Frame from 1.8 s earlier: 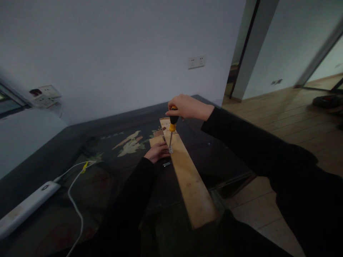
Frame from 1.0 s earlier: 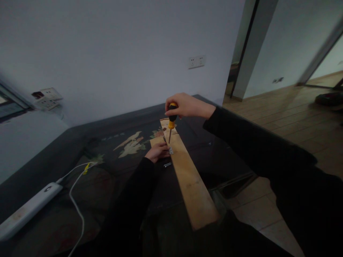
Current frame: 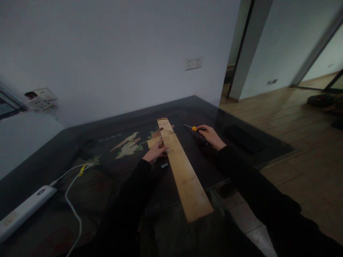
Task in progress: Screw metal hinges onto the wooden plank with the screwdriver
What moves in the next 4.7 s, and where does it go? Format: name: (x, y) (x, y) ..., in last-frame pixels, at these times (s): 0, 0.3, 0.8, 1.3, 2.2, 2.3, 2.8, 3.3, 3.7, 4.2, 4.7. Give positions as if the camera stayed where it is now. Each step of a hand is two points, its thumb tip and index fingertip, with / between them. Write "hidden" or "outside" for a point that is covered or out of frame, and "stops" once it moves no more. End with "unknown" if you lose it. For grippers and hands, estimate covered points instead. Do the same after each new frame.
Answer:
small silver screw: hidden hidden hidden hidden hidden hidden (162, 149) (168, 149) stops
left hand: (170, 147)/(167, 140) (168, 147)/(166, 141) (162, 163)/(164, 161) (166, 167)/(166, 165) (167, 164)/(167, 165) (166, 161)/(165, 162) (160, 152)/(161, 149) (167, 148)/(166, 147) (168, 150)/(168, 149) stops
right hand: (199, 131)/(196, 129) (197, 134)/(194, 132) (195, 139)/(191, 137) (195, 141)/(190, 139) (195, 141)/(190, 140) (195, 141)/(190, 140) (195, 142)/(190, 140) (195, 142)/(190, 140) (195, 143)/(191, 137) (196, 128)/(197, 123) (204, 122)/(205, 121)

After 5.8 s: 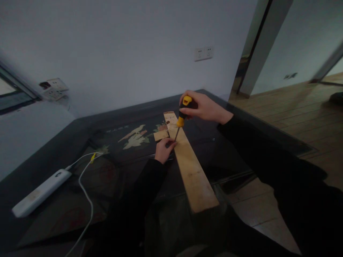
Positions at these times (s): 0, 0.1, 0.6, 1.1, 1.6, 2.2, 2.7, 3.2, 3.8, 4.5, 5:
yellow and black screwdriver: (181, 121) (177, 122) stops
left hand: (176, 143)/(174, 142) (176, 143)/(174, 142) (175, 143)/(175, 143) (175, 143)/(175, 143) (176, 144)/(175, 143) (175, 144)/(175, 143) (175, 144)/(176, 143) (175, 144)/(175, 143) (175, 144)/(175, 143) (175, 144)/(175, 143) (168, 144)/(166, 137)
right hand: (179, 112)/(179, 105) (174, 114)/(171, 107) (166, 107)/(169, 103) (167, 108)/(169, 105) (171, 114)/(168, 109) (168, 112)/(169, 109) (175, 114)/(169, 110) (172, 118)/(166, 113) (171, 115)/(169, 111) (167, 113)/(170, 107) (173, 115)/(169, 112)

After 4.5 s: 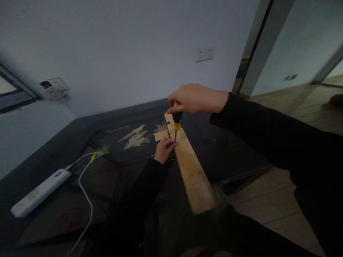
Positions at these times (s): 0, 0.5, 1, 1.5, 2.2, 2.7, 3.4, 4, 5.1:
left hand: (176, 144)/(176, 143) (169, 144)/(167, 138) (174, 144)/(170, 139) stops
right hand: (169, 113)/(172, 108) (175, 115)/(171, 112) (170, 113)/(173, 109) (179, 114)/(171, 111) (173, 112)/(173, 110) (174, 112)/(172, 110) (172, 110)/(173, 108) (173, 110)/(174, 108) (179, 116)/(174, 111)

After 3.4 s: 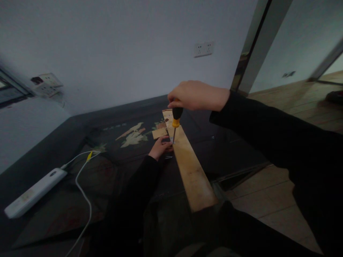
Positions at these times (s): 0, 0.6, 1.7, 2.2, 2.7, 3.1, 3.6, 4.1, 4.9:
right hand: (169, 106)/(171, 104) (171, 107)/(171, 105) (177, 112)/(171, 108) (175, 112)/(170, 106) (168, 103)/(175, 102) (176, 108)/(172, 107) (176, 113)/(173, 105) (178, 108)/(176, 108) (177, 109)/(175, 107)

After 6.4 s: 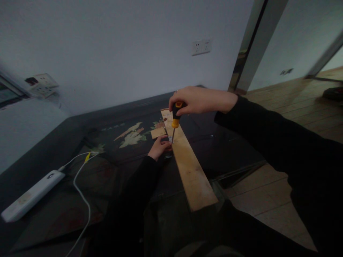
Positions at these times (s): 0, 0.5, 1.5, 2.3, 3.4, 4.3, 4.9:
yellow and black screwdriver: (175, 123) (176, 122) (198, 119) (195, 124) stops
left hand: (173, 143)/(168, 137) (173, 143)/(168, 137) (166, 137)/(166, 137) (170, 137)/(168, 139) (170, 136)/(167, 137) (165, 136)/(164, 134) (152, 132)/(149, 129)
right hand: (177, 115)/(169, 112) (179, 114)/(171, 111) (204, 121)/(205, 118) (200, 132)/(197, 125) (196, 131)/(196, 126) (167, 145)/(165, 137) (167, 145)/(167, 139)

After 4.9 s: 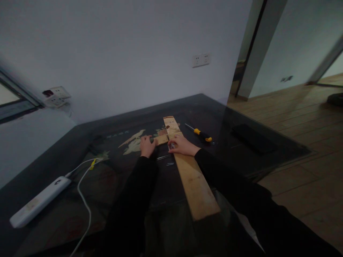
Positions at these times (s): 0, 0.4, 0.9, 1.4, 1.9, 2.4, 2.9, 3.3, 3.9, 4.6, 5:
small wooden block: (161, 140) (161, 140) (163, 142) (165, 151) stops
left hand: (155, 139)/(152, 137) (162, 139)/(157, 134) (167, 144)/(162, 138) (169, 156)/(166, 146) (170, 156)/(168, 146) (170, 155)/(167, 143) (170, 155)/(167, 144) (169, 155)/(168, 146) (165, 155)/(167, 146) (170, 156)/(168, 145) (170, 155)/(168, 145)
right hand: (169, 152)/(169, 146) (169, 152)/(169, 146) (169, 152)/(168, 145) (169, 152)/(168, 146) (169, 152)/(167, 145) (169, 151)/(167, 144) (169, 149)/(168, 145) (169, 157)/(170, 158) (166, 164)/(166, 164) (165, 136)/(167, 136) (166, 141)/(167, 138)

